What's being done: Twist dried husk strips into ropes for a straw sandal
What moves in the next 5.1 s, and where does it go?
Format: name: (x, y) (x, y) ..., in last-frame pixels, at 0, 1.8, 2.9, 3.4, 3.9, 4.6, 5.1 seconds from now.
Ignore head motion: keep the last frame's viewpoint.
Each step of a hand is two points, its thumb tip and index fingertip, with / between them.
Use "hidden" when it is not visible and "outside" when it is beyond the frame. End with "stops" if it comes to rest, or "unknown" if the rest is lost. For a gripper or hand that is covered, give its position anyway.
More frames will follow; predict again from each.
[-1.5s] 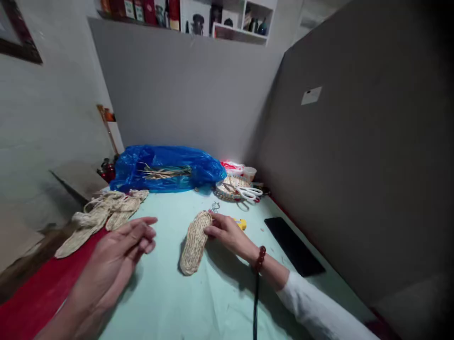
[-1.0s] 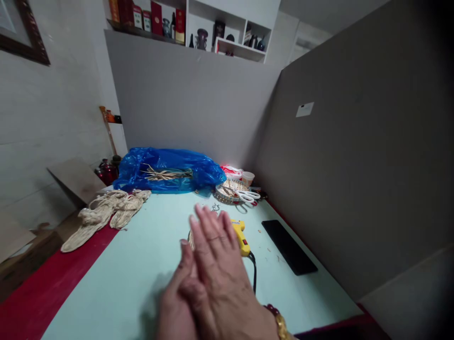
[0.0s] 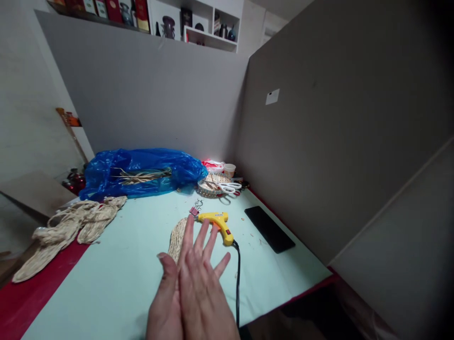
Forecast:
woven straw sandal sole: (177, 241) (177, 241) (170, 261) (130, 279) (146, 279) (181, 243) (183, 250)

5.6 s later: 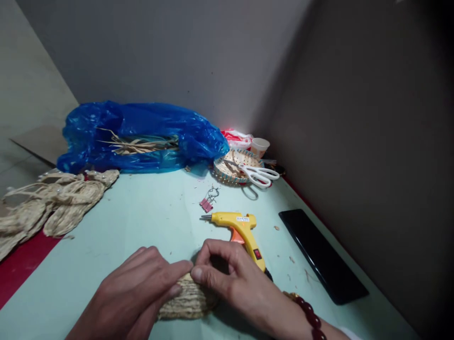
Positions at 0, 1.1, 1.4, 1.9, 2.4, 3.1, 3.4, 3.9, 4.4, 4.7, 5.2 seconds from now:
woven straw sandal sole: (184, 298) (181, 294) (178, 283) (189, 277) (188, 283) (157, 283) (179, 279) (183, 284) (180, 289) (184, 291) (185, 280)
left hand: (173, 281)/(194, 275) (174, 274)/(187, 272) (166, 272)/(180, 270) (164, 302)/(181, 298) (160, 299)/(178, 303) (164, 290)/(172, 277) (171, 282)/(177, 294) (174, 289)/(189, 283) (180, 276)/(187, 290) (181, 280)/(187, 293) (181, 274)/(189, 267)
right hand: (190, 276)/(201, 286) (197, 273)/(194, 286) (195, 285)/(185, 281) (202, 322)/(179, 299) (204, 336)/(175, 303) outside/(164, 314) (197, 311)/(174, 302) (194, 285)/(185, 288) (192, 284)/(193, 293) (196, 284)/(197, 296) (199, 269)/(200, 289)

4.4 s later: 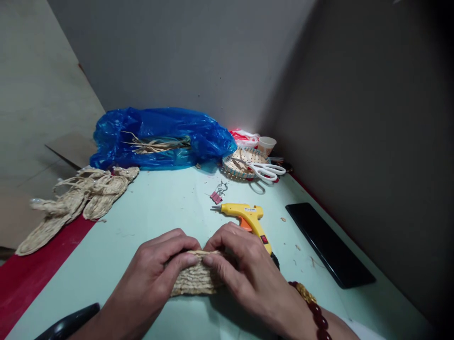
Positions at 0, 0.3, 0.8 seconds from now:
woven straw sandal sole: (193, 277) (198, 280) (203, 267)
left hand: (198, 248)/(203, 261) (198, 252)/(204, 264) (198, 248)/(205, 243)
right hand: (208, 254)/(209, 262) (211, 256)/(212, 266) (214, 243)/(214, 260)

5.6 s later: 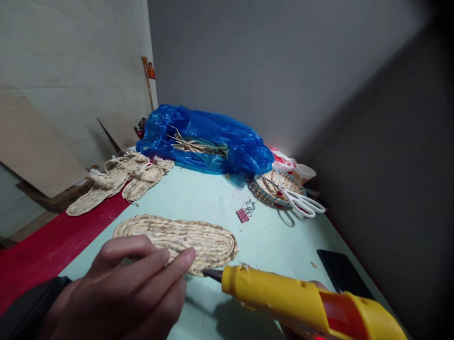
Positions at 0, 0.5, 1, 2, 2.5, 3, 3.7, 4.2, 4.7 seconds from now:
woven straw sandal sole: (177, 241) (175, 240) (182, 234) (188, 248) (193, 261) (203, 275) (202, 319) (204, 334) (208, 327)
yellow hot glue gun: hidden hidden (314, 245) (283, 247) stops
left hand: (161, 283)/(188, 276) (161, 299)/(188, 278) (145, 246)/(173, 251) (143, 280)/(178, 278) (167, 285)/(187, 296) (184, 283)/(195, 286) (175, 296)/(187, 313) (163, 315)/(186, 333) (162, 309)/(191, 319)

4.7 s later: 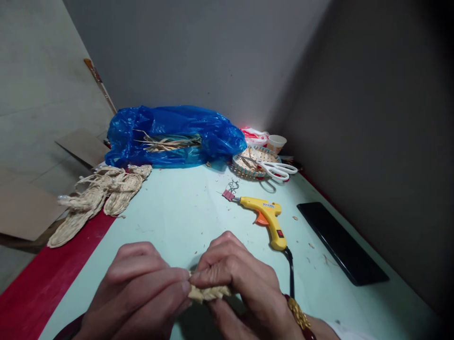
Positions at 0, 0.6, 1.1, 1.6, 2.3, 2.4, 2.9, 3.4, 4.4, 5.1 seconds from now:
woven straw sandal sole: (202, 292) (202, 272) (203, 276) (192, 266) (197, 257) (195, 255) (200, 270) (200, 275) (203, 278) (203, 290)
left hand: (165, 295)/(186, 291) (173, 278)/(195, 277) (183, 274)/(197, 279) (164, 208)/(173, 209) (192, 238)/(194, 232) (191, 240)/(194, 226) (195, 256)/(208, 248) (192, 258)/(206, 252) (183, 224)/(188, 223) (206, 253)/(203, 263)
right hand: (208, 293)/(193, 294) (212, 277)/(195, 275) (211, 281)/(196, 284) (207, 251)/(206, 252) (212, 238)/(206, 218) (214, 231)/(210, 223) (211, 245)/(210, 245) (209, 248)/(207, 238) (215, 234)/(214, 222) (205, 246)/(201, 238)

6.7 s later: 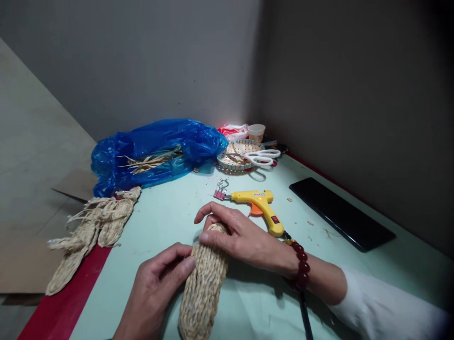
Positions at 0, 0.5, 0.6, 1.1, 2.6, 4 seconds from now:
woven straw sandal sole: (204, 281) (211, 273) (214, 264) (179, 230) (159, 287) (178, 266)
left hand: (197, 257)/(201, 253) (196, 253)/(202, 261) (205, 262)/(205, 274) (179, 241)/(181, 235) (154, 229)/(162, 237) (172, 238)/(173, 243)
right hand: (199, 237)/(197, 227) (202, 235)/(200, 223) (205, 219)/(202, 210) (186, 258)/(184, 267) unknown

